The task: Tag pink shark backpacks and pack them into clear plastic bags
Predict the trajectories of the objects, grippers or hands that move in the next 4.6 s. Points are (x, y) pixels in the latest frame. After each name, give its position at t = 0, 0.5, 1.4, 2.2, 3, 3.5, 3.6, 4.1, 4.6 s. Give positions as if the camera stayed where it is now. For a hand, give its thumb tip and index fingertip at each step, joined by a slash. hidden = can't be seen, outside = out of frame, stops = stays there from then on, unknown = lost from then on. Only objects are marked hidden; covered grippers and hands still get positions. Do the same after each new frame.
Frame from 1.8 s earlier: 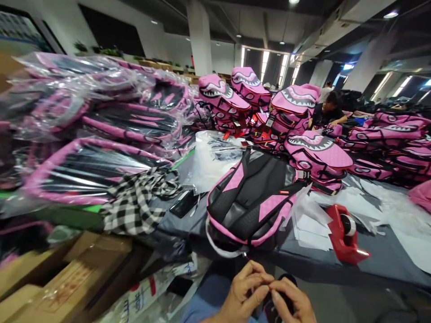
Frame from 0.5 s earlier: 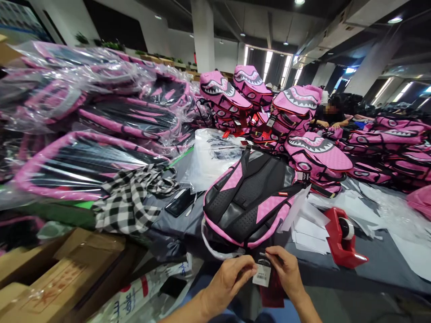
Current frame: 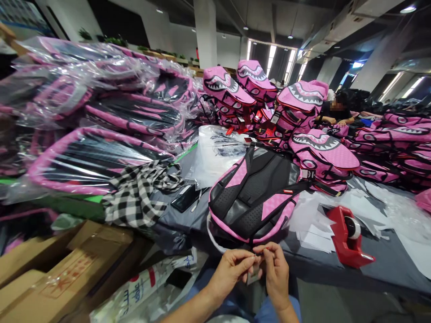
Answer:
bunch of red and black hang tags: (255, 272) (253, 276) (252, 276) (252, 273) (245, 282) (247, 281) (245, 276) (247, 278) (249, 278)
left hand: (257, 256)/(259, 263) (254, 262)/(253, 275) (252, 262)/(253, 274) (251, 260)/(246, 275) (245, 268)/(241, 269) (251, 270)/(244, 269) (250, 269)/(244, 268) (253, 272)/(247, 266) (254, 272)/(247, 268)
right hand: (265, 250)/(260, 251) (253, 264)/(254, 267) (254, 263)/(253, 267) (249, 257)/(247, 263) (245, 261)/(244, 268) (250, 258)/(250, 273) (249, 261)/(248, 267) (252, 258)/(253, 266) (253, 258)/(254, 266)

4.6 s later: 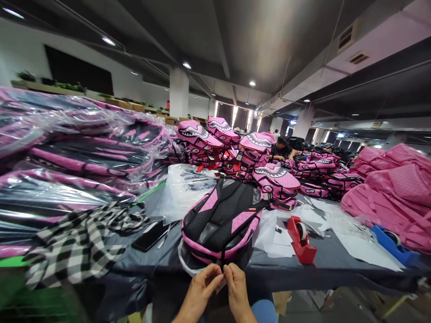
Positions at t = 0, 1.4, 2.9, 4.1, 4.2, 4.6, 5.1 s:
bunch of red and black hang tags: (222, 284) (243, 264) (243, 264) (214, 296) (224, 295) (234, 300) (227, 293)
white tissue paper sheet: hidden (265, 224) (271, 304) hidden hidden (236, 270) (233, 288)
left hand: (226, 274)/(220, 281) (217, 297)/(219, 309) (214, 302)/(215, 298) (215, 281)/(212, 294) (219, 282)/(216, 297) (231, 300)/(236, 304) (222, 273)/(219, 272)
right hand: (225, 267)/(227, 282) (263, 239)/(261, 237) (278, 306)/(276, 311) unknown

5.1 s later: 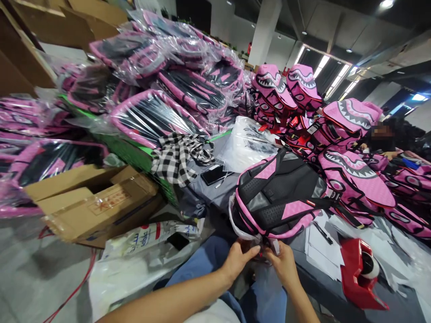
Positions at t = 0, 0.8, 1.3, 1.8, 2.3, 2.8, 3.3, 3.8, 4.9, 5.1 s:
bunch of red and black hang tags: (259, 274) (252, 264) (255, 263) (255, 264) (258, 270) (253, 273) (254, 274) (261, 278) (263, 281) (259, 278)
white tissue paper sheet: (264, 269) (256, 247) (259, 247) (260, 248) (263, 248) (263, 255) (263, 258) (265, 256) (269, 258) (265, 252)
piece of clear tape: hidden hidden hidden hidden hidden hidden hidden hidden (292, 260) (267, 250)
left hand: (259, 250)/(255, 242) (261, 243)/(259, 244) (263, 245)/(262, 241) (263, 246)/(259, 249) (267, 255)/(267, 254) (266, 247)/(263, 241) (264, 247)/(266, 248) (267, 250)/(262, 242) (274, 252)/(269, 248) (273, 250)/(270, 245)
right hand: (264, 248)/(268, 253) (263, 248)/(259, 248) (262, 256)/(258, 253) (268, 245)/(267, 243) (266, 248)/(262, 250) (268, 243)/(265, 250) (268, 244)/(265, 250) (307, 256)/(304, 256) (295, 257)/(293, 267) (270, 251)/(270, 259)

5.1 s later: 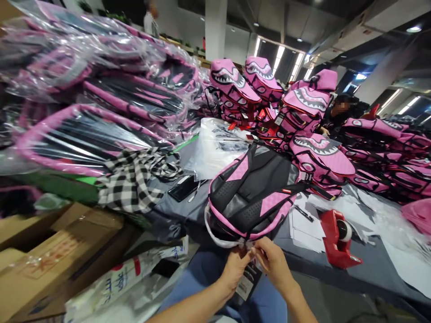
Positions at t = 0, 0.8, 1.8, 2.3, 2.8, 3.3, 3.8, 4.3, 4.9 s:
pink and black shark backpack: (253, 193) (253, 193) (258, 206) (265, 195) (260, 189) (258, 187) (269, 191) (265, 190) (260, 190)
right hand: (255, 248)/(257, 256) (253, 245)/(252, 240) (269, 250)/(271, 246) (300, 214)/(299, 205) (240, 158)/(238, 157) (245, 155)/(241, 158) (265, 195)/(263, 192) (308, 176)/(311, 182) (298, 189)/(305, 189)

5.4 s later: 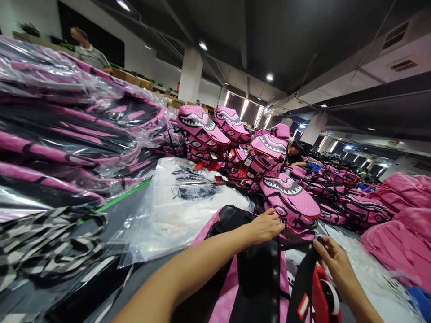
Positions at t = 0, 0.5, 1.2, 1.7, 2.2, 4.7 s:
pink and black shark backpack: (246, 267) (240, 264) (219, 265) (226, 264) (232, 263) (240, 274)
left hand: (281, 234)/(282, 238) (241, 314)/(236, 322) (230, 245)/(225, 227) unknown
right hand: (313, 240)/(313, 242) (256, 225)/(262, 220) unknown

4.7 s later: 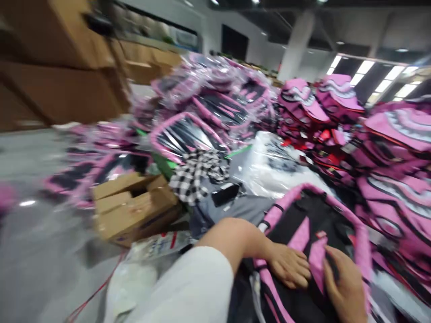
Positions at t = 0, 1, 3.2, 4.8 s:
pink and black shark backpack: (310, 256) (305, 247) (304, 226) (294, 262)
clear plastic bag: (276, 170) (276, 170) (281, 160) (241, 245)
left hand: (297, 290)/(301, 285) (285, 291)/(303, 274) (323, 241)/(324, 229) (280, 277)/(277, 267)
right hand: (321, 267)/(315, 253) (320, 257)/(316, 246) (338, 174)/(343, 185) (285, 240)/(288, 243)

